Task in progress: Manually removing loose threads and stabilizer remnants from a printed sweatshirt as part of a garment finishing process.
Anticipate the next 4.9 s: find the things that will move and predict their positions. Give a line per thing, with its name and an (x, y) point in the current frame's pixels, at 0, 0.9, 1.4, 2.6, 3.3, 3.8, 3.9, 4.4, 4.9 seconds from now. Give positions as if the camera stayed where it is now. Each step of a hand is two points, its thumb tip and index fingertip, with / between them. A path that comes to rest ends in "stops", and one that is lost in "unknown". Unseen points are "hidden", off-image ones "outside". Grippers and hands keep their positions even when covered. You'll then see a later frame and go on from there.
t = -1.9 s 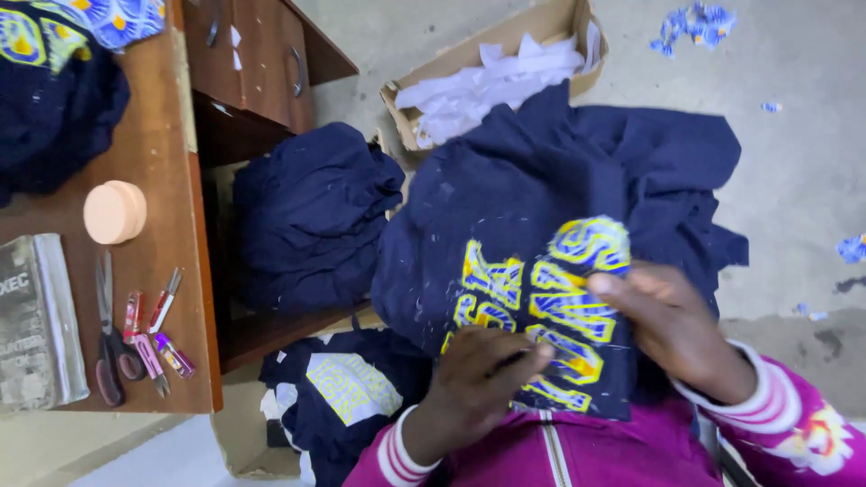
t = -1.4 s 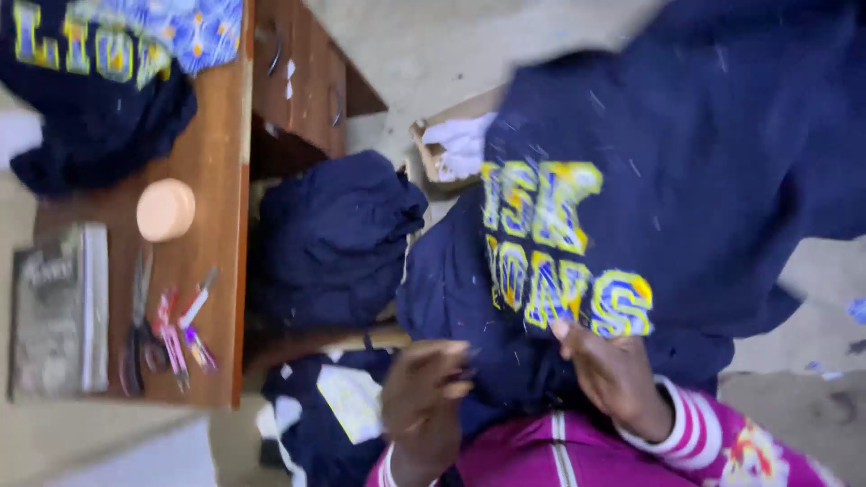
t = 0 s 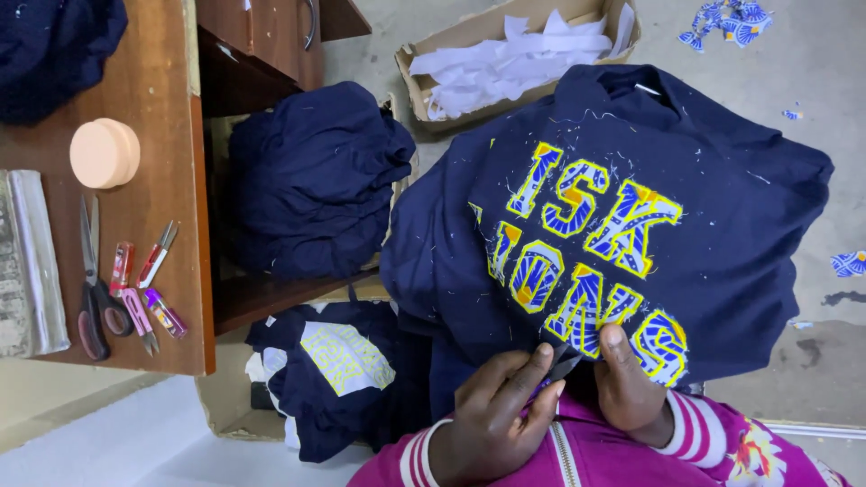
navy ISK LIONS sweatshirt: (629, 223) (678, 189) (643, 206) (623, 211) (620, 210) (618, 210) (623, 214) stops
purple-handled thread snips: (559, 367) (568, 365) (540, 330) (532, 333) stops
left hand: (558, 382)/(546, 349) (560, 379)/(541, 340) (538, 348)/(525, 312) (531, 354)/(515, 328) (531, 350)/(514, 327) (531, 355)/(515, 329) stops
right hand: (607, 343)/(603, 328) (584, 323)/(581, 294) (581, 332)/(585, 308) (573, 320)/(595, 297) (560, 330)/(559, 285) (611, 307)/(547, 284) (609, 307)/(547, 287) (583, 337)/(547, 293) (610, 306)/(551, 295)

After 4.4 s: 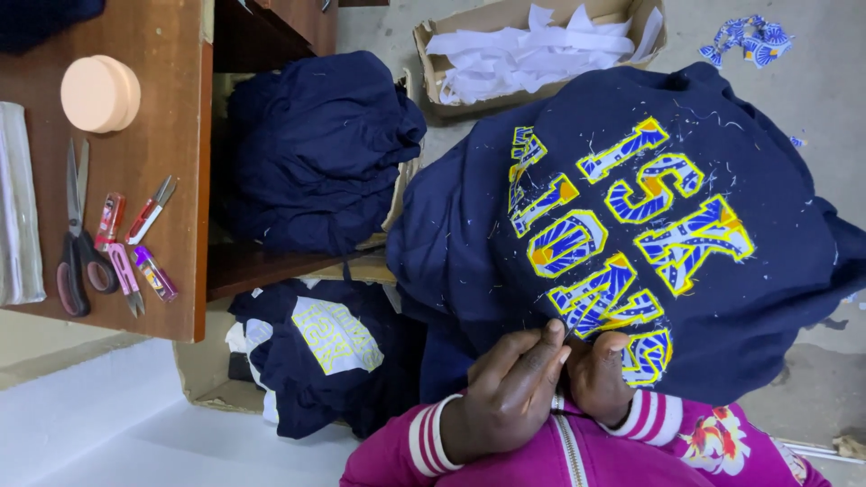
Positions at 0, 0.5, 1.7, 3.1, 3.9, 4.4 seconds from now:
purple-handled thread snips: (568, 335) (571, 334) (575, 334) (573, 330) (575, 331) (540, 312)
left hand: (563, 350)/(556, 327) (568, 355)/(557, 325) (573, 354)/(563, 320) (571, 351)/(558, 317) (572, 348)/(563, 320) (547, 338)/(528, 309)
right hand: (603, 341)/(567, 293) (628, 312)/(570, 295) (618, 321)/(566, 299) (607, 332)/(555, 313) (600, 336)/(569, 294) (610, 323)/(560, 289)

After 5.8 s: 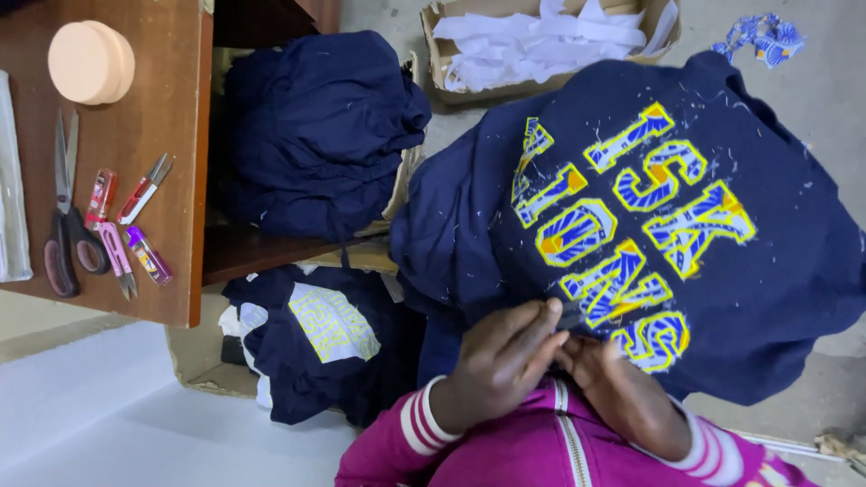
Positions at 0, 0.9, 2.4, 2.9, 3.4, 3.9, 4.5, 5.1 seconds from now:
navy ISK LIONS sweatshirt: (663, 212) (662, 205) (673, 190) stops
purple-handled thread snips: (567, 319) (550, 301) (568, 284) (570, 287) (574, 287) (580, 285) (569, 290) (574, 282)
left hand: (563, 339)/(554, 309) (541, 317)/(538, 290) (555, 312)/(558, 285) (561, 306)/(566, 281) (561, 311)/(564, 285) (572, 309)/(571, 282) stops
right hand: (612, 350)/(557, 331) (590, 299)/(572, 280) (591, 301)/(587, 280) (589, 304)/(587, 285) (594, 300)/(596, 285) (589, 303)/(593, 287) (600, 302)/(602, 288) (600, 303)/(601, 287)

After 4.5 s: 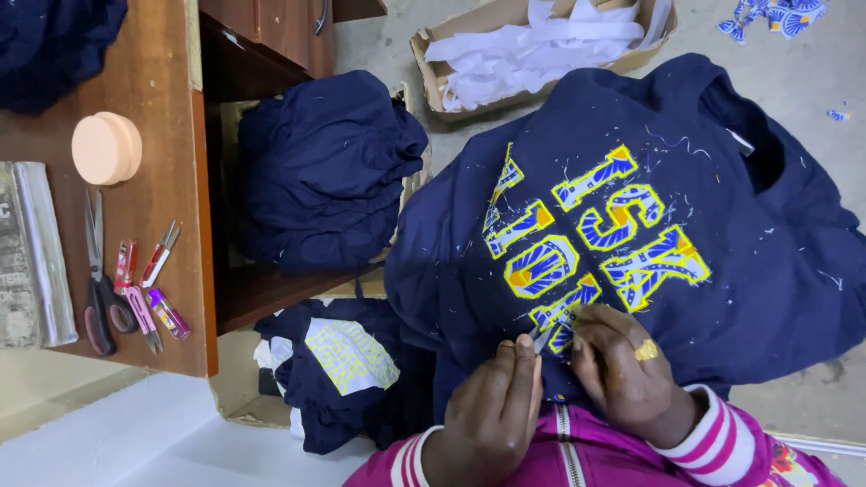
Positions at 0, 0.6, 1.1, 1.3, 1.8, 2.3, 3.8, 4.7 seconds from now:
purple-handled thread snips: (537, 342) (541, 334) (533, 336) (535, 339) (544, 332) (547, 333) (542, 326) (547, 322)
left hand: (538, 359)/(526, 340) (540, 363)/(532, 335) (534, 358)/(521, 339) (536, 360)/(522, 342) (547, 360)/(535, 336) (546, 366)/(537, 335) (526, 358)/(535, 326) (532, 347)/(539, 318)
right hand: (578, 347)/(579, 331) (579, 346)/(578, 331) (571, 337)/(561, 316) (570, 335)/(561, 313) (571, 322)/(567, 306) (570, 322)/(566, 304) (568, 327)/(570, 311) (561, 328)/(565, 318)

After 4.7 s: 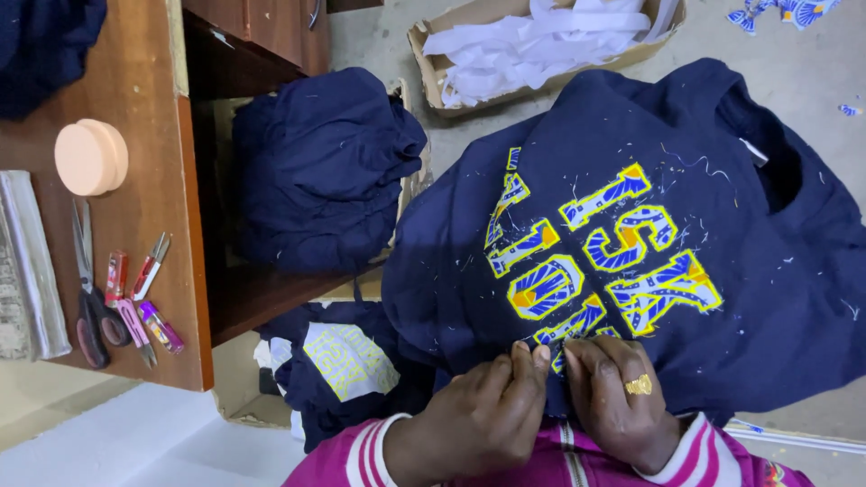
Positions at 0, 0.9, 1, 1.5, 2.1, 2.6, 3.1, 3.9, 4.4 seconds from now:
purple-handled thread snips: (552, 352) (550, 349) (552, 349) (551, 346) (545, 359) (546, 344) (559, 333) (559, 336) (538, 335)
left hand: (537, 377)/(544, 347) (531, 384)/(541, 343) (530, 386)/(542, 346) (533, 379)/(545, 344) (538, 377)/(537, 347) (532, 374)/(537, 338) (535, 377)/(554, 338) (544, 372)/(555, 335) (536, 359)/(533, 331)
right hand: (567, 353)/(571, 344) (575, 358)/(581, 347) (577, 360)/(582, 349) (589, 357)/(591, 346) (577, 342)/(574, 322) (581, 349)/(582, 322) (585, 333)/(584, 320) (589, 332)/(586, 319) (586, 339)/(569, 314)

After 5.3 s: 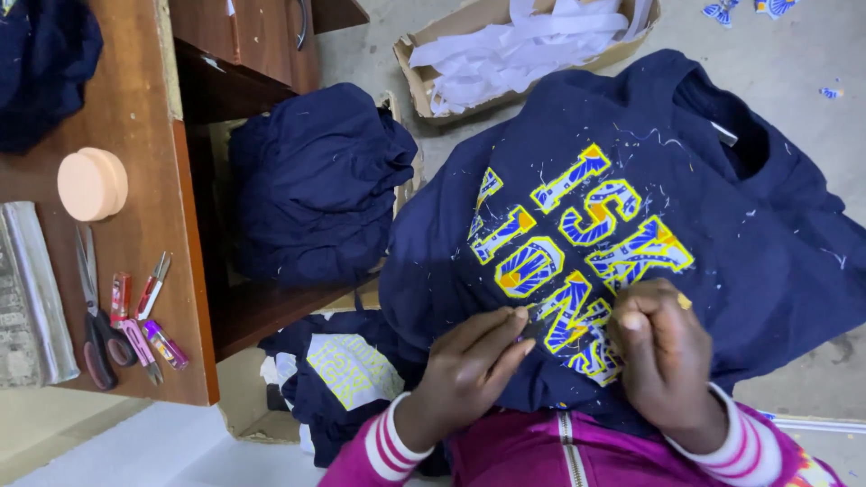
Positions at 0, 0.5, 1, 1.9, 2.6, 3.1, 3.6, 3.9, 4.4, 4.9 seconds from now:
navy ISK LIONS sweatshirt: (626, 223) (639, 257) (639, 257) (641, 250) (642, 253) (643, 248) (648, 246) (667, 256) (625, 254) (658, 257)
purple-handled thread snips: (529, 319) (531, 336) (531, 350) (544, 390) (544, 377) (548, 376) (546, 368) (550, 383) (557, 427) (600, 407)
left hand: (528, 345)/(525, 321) (523, 357)/(524, 327) (507, 352)/(529, 330) (549, 408)/(530, 369) (543, 393)/(528, 364) (547, 396)/(532, 365) (546, 386)/(532, 347) (547, 393)/(540, 353) (552, 436)/(555, 404) (584, 409)/(596, 389)
right hand: (631, 319)/(617, 327) outside/(602, 476) (582, 441)/(526, 412) (590, 396)/(589, 365) (592, 398)/(591, 373) (592, 386)/(584, 356) (663, 366)/(590, 336) (665, 419)/(676, 382) (635, 364)/(613, 339) (662, 393)/(680, 369)

